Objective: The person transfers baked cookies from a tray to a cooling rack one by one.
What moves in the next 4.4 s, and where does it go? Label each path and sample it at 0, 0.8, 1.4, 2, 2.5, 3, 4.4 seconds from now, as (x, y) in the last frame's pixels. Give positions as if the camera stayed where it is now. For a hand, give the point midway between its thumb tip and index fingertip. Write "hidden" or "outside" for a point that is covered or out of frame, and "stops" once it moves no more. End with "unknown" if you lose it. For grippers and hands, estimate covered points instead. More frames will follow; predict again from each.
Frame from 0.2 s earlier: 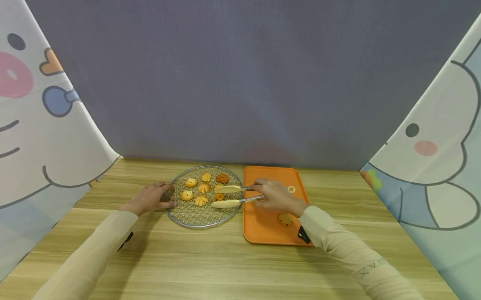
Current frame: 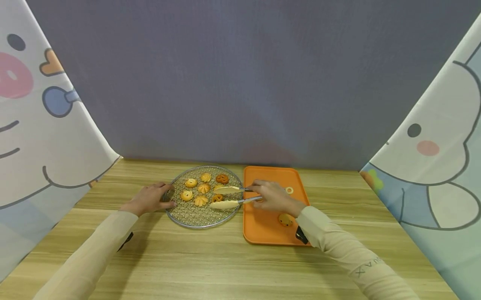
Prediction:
metal tongs with yellow tips: (249, 195) (251, 193) (269, 192) (293, 198) (309, 202) (317, 208) (327, 217)
right hand: (249, 199) (253, 197) (271, 197) (295, 201) (312, 207) (322, 213) (332, 222)

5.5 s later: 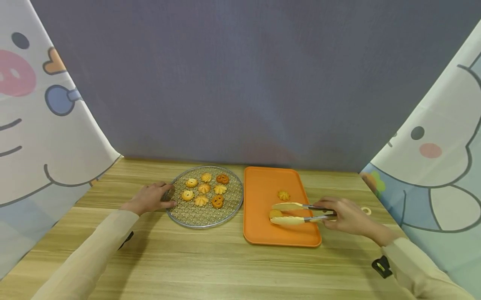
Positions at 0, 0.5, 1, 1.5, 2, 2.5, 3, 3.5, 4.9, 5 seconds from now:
metal tongs with yellow tips: (316, 213) (295, 209) (274, 203) (252, 202) (235, 202) (222, 202) (221, 202) (222, 200) (265, 198) (269, 198)
golden round chocolate chip cookie: (276, 215) (258, 213) (238, 211) (219, 209) (200, 211) (189, 211) stops
right hand: (320, 217) (300, 212) (276, 207) (256, 204) (236, 203) (224, 204) (222, 204) (224, 203) (268, 201) (273, 201)

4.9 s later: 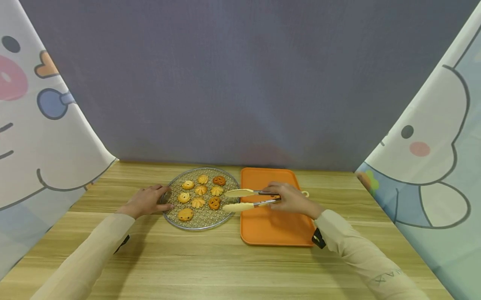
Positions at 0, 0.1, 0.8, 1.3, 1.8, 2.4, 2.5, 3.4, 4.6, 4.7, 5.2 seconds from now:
metal tongs with yellow tips: (262, 198) (266, 198) (291, 197) (303, 195) (311, 197) (314, 198) (314, 198) (313, 198) (308, 199) stops
right hand: (265, 202) (269, 202) (294, 200) (308, 200) (316, 200) (318, 202) (318, 203) (317, 202) (312, 202) stops

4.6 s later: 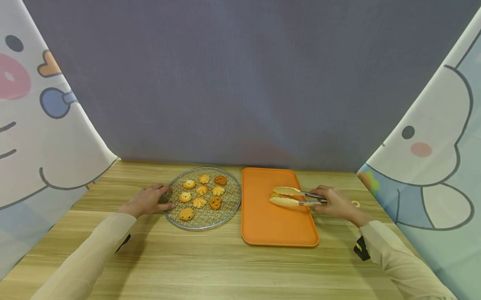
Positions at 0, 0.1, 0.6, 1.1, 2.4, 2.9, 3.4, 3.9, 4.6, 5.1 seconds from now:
metal tongs with yellow tips: (310, 199) (310, 199) (310, 199) (308, 199) (305, 195) (292, 197) (274, 198) (258, 200) (239, 204) (238, 205)
yellow swirl cookie: (275, 196) (275, 196) (275, 196) (273, 196) (270, 193) (259, 197) (242, 202) (225, 206) (205, 213) (204, 214)
right hand: (314, 203) (314, 203) (314, 203) (312, 202) (309, 199) (297, 199) (279, 201) (261, 203) (242, 207) (240, 207)

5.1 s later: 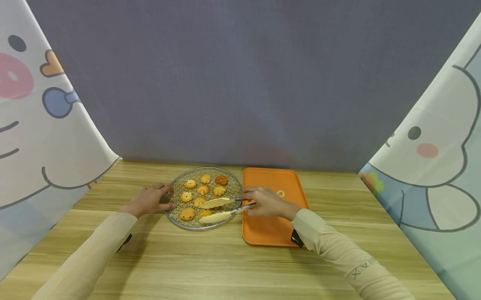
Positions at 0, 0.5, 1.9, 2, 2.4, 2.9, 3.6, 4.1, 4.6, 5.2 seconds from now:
metal tongs with yellow tips: (239, 205) (239, 204) (292, 189) (297, 188) (314, 187) (331, 188) (342, 192) (341, 198) (340, 202) (340, 203)
right hand: (241, 207) (241, 207) (296, 192) (301, 192) (320, 191) (337, 191) (347, 197) (346, 201) (344, 202) (342, 205)

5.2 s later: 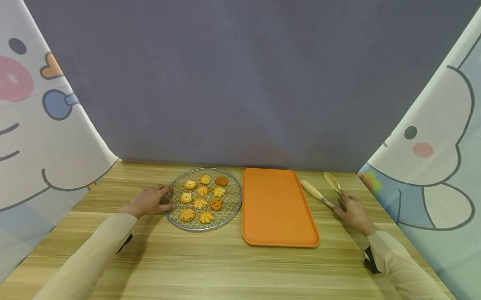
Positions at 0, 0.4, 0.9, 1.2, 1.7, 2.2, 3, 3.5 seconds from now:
left hand: (169, 202) (168, 201) (160, 191) (153, 184) (137, 179) (137, 189) unknown
right hand: (341, 205) (341, 204) (346, 196) (350, 189) (352, 183) (343, 188) (335, 194) (335, 195)

